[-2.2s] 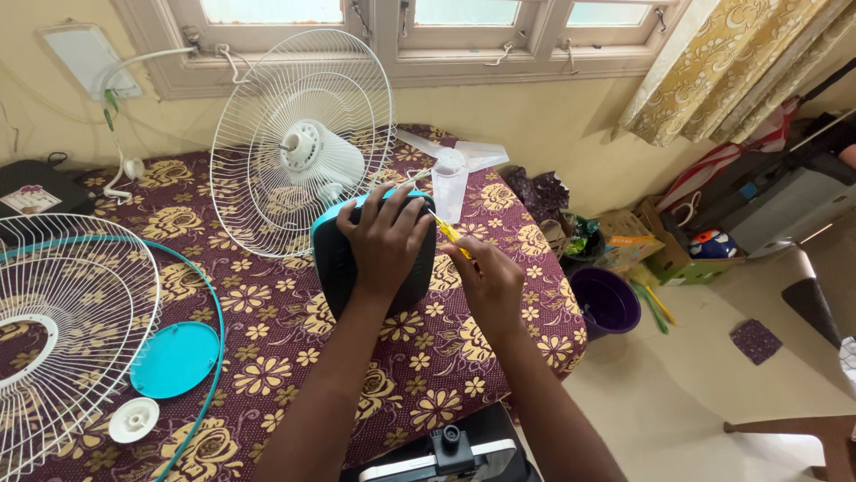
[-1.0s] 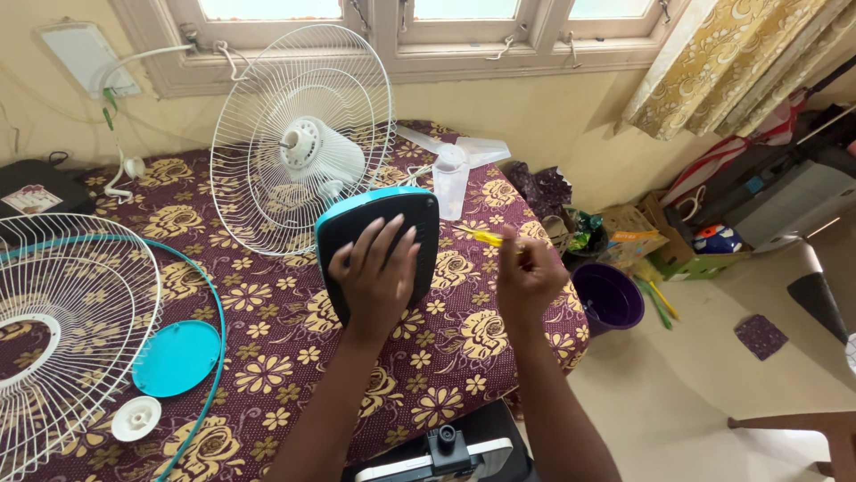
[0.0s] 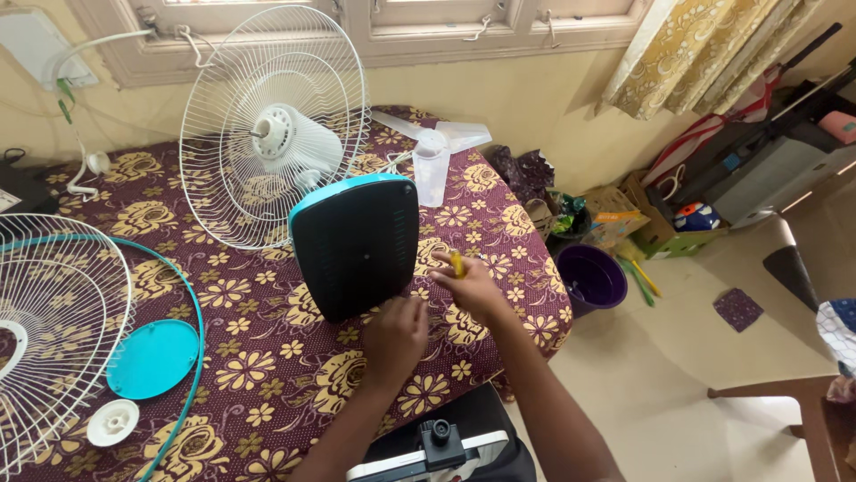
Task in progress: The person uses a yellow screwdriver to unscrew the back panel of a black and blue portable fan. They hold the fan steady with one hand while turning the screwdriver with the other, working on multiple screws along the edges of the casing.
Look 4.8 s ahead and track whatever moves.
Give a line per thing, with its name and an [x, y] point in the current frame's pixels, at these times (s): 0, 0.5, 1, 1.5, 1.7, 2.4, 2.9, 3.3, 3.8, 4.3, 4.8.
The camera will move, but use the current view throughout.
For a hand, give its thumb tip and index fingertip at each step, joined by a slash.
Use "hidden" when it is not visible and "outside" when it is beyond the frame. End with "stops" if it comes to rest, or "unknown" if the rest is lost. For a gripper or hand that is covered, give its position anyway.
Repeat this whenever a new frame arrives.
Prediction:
yellow screwdriver: [456, 265] [434, 272] [428, 277] [476, 267] [455, 290] [420, 302] [421, 304] [421, 306] stops
left hand: [426, 307]/[422, 305] [352, 313]/[317, 288] [342, 316]/[316, 293] [365, 324]/[330, 309] [435, 329]/[415, 307] [420, 327]/[422, 330] [419, 327]/[420, 331] [419, 325]/[418, 330] [418, 328]/[418, 335] [419, 325]/[416, 330] [420, 331]/[420, 338]
right hand: [434, 273]/[432, 259] [417, 283]/[415, 267] [412, 286]/[407, 276] [462, 253]/[447, 274] [437, 280]/[444, 306] [409, 259]/[397, 235] [411, 251]/[412, 228] [413, 253]/[410, 246] [409, 254]/[410, 251] stops

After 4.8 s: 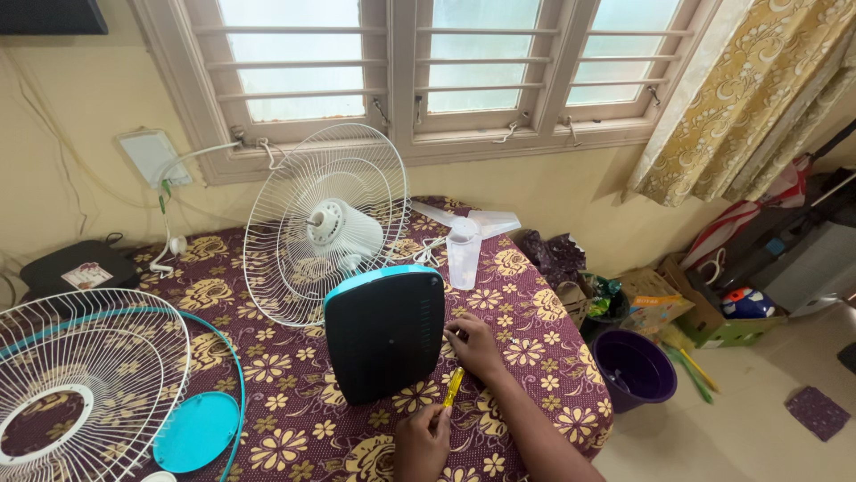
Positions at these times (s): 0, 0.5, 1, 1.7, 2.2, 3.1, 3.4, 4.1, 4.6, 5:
yellow screwdriver: [453, 388] [438, 424] [348, 434] [317, 393] [318, 389] hidden hidden hidden hidden hidden
small metal screw: hidden [449, 324] [437, 339] [433, 353] [431, 354] hidden hidden hidden [379, 359] [347, 338]
left hand: [447, 411]/[447, 419] [417, 427]/[419, 427] [318, 396]/[338, 412] [347, 361]/[327, 365] stops
right hand: [444, 332]/[445, 330] [449, 326]/[448, 328] [440, 340]/[439, 342] [434, 358]/[433, 353] [432, 361]/[430, 355] [418, 374]/[416, 374] [391, 431]/[388, 423] [396, 414]/[393, 406] [384, 366]/[380, 359] [351, 340]/[350, 331]

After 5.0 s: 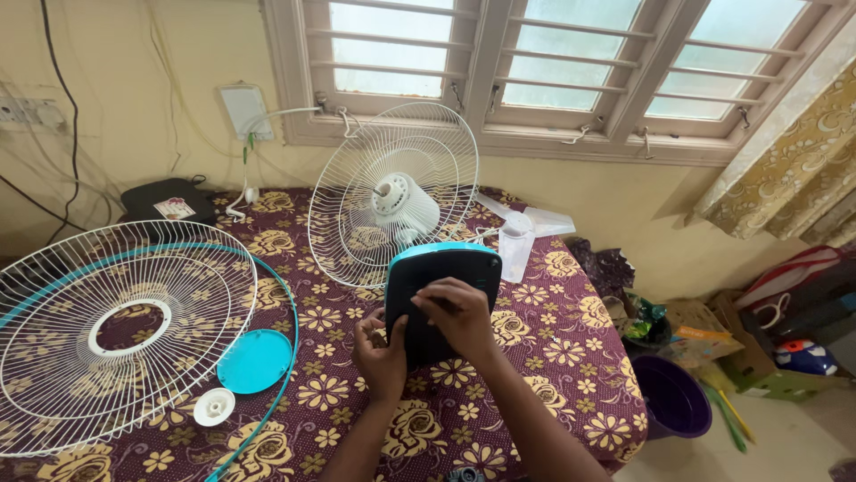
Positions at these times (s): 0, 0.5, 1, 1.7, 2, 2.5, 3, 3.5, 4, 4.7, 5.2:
small metal screw: [415, 299] hidden hidden hidden hidden [396, 275] [399, 270] [403, 270] stops
left hand: [404, 318]/[385, 326] [403, 315]/[385, 321] [400, 317]/[383, 326] [401, 315]/[382, 326] [402, 317]/[384, 325] [401, 316]/[377, 322] [413, 295]/[379, 271] [409, 277]/[396, 262] stops
right hand: [418, 301]/[418, 293] [436, 399]/[434, 382] [427, 394]/[431, 385] [426, 365]/[431, 365] [410, 288]/[412, 275] [399, 277]/[404, 264] [403, 275]/[404, 262] [404, 273]/[411, 260] [416, 276]/[415, 262] [409, 274]/[416, 261] [413, 279]/[410, 270]

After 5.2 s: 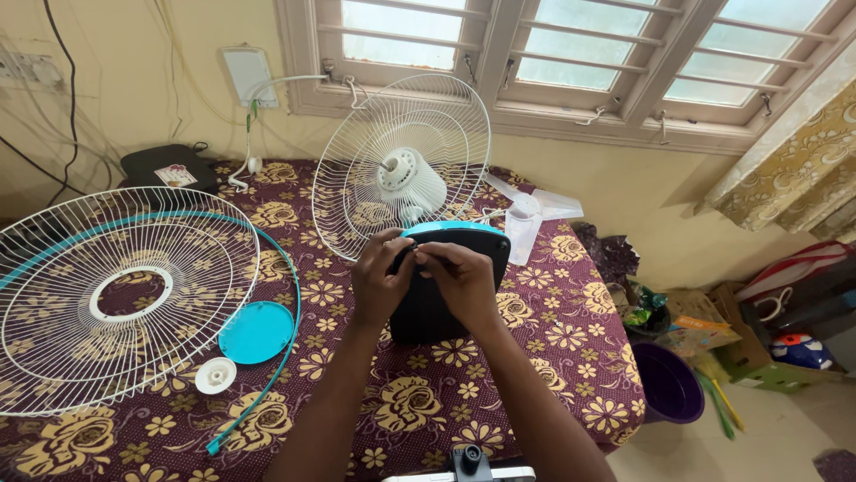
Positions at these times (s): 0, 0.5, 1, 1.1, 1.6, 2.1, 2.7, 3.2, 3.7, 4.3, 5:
right hand: [422, 257]/[419, 248] [421, 254]/[419, 245] [416, 252]/[417, 243] [414, 250]/[415, 242] [415, 246]/[427, 247] [417, 249]/[421, 244] [417, 247]/[420, 243] [417, 249]/[421, 245] [419, 246]/[423, 246] [398, 262]/[402, 255] [398, 252]/[400, 245]

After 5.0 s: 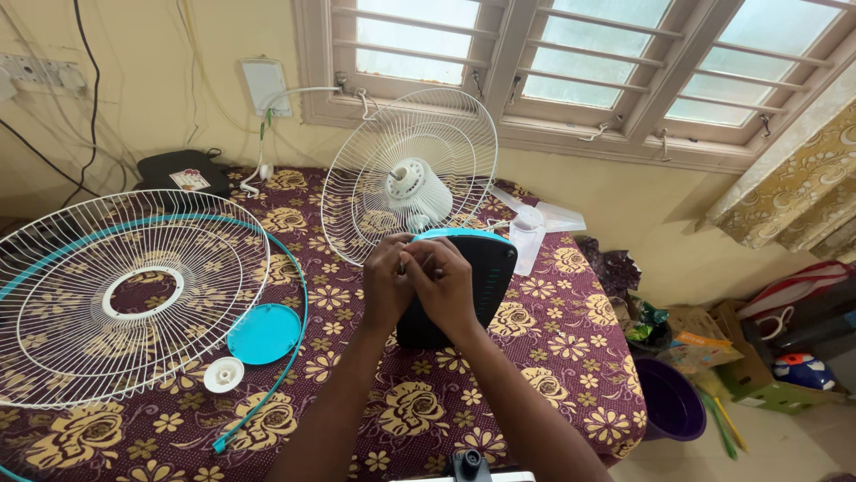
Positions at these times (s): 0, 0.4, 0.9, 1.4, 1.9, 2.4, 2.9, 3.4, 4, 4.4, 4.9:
yellow screwdriver: [403, 274] [401, 275] [433, 255] [453, 378] [434, 384] [438, 374] [480, 326] [449, 285] [444, 284] stops
left hand: [424, 256]/[415, 248] [427, 256]/[415, 254] [423, 253]/[415, 251] [429, 253]/[417, 250] [429, 254]/[416, 248] [427, 254]/[407, 229] [426, 254]/[413, 235] stops
right hand: [406, 257]/[408, 250] [399, 262]/[405, 256] [484, 242]/[486, 238] [453, 348]/[454, 341] [427, 387]/[431, 381] [440, 391]/[434, 361] [472, 339]/[477, 331] [451, 298]/[458, 281] [442, 295]/[451, 280] [430, 297]/[442, 282] [424, 293]/[443, 277]

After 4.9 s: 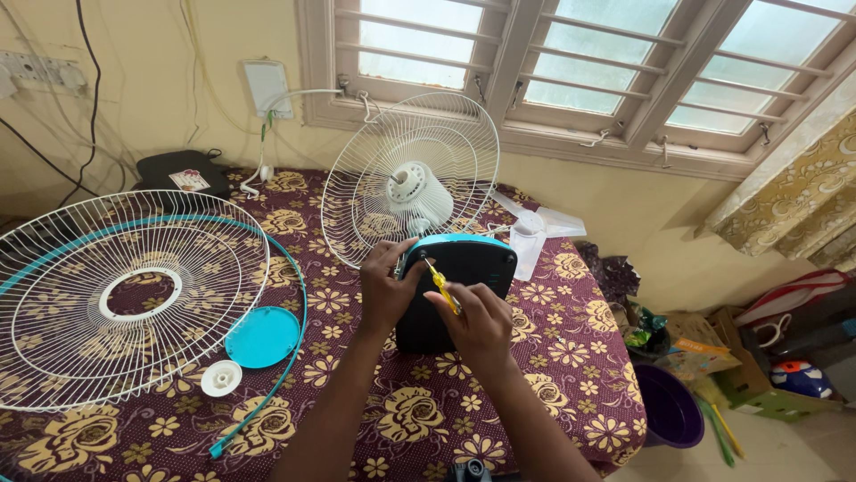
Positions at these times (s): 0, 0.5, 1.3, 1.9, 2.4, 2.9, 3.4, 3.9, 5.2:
left hand: [431, 262]/[417, 238] [430, 262]/[417, 238] [430, 263]/[417, 239] [432, 264]/[418, 240] [429, 264]/[416, 240] [429, 264]/[411, 235] [426, 263]/[414, 250] [425, 262]/[417, 250] [423, 259]/[418, 256]
right hand: [428, 297]/[447, 281] [450, 304]/[445, 280] [444, 301]/[457, 290] [438, 306]/[455, 305] [431, 314]/[440, 301] [447, 310]/[440, 296] [442, 310]/[452, 300] [436, 315]/[438, 304] [429, 313]/[448, 304]

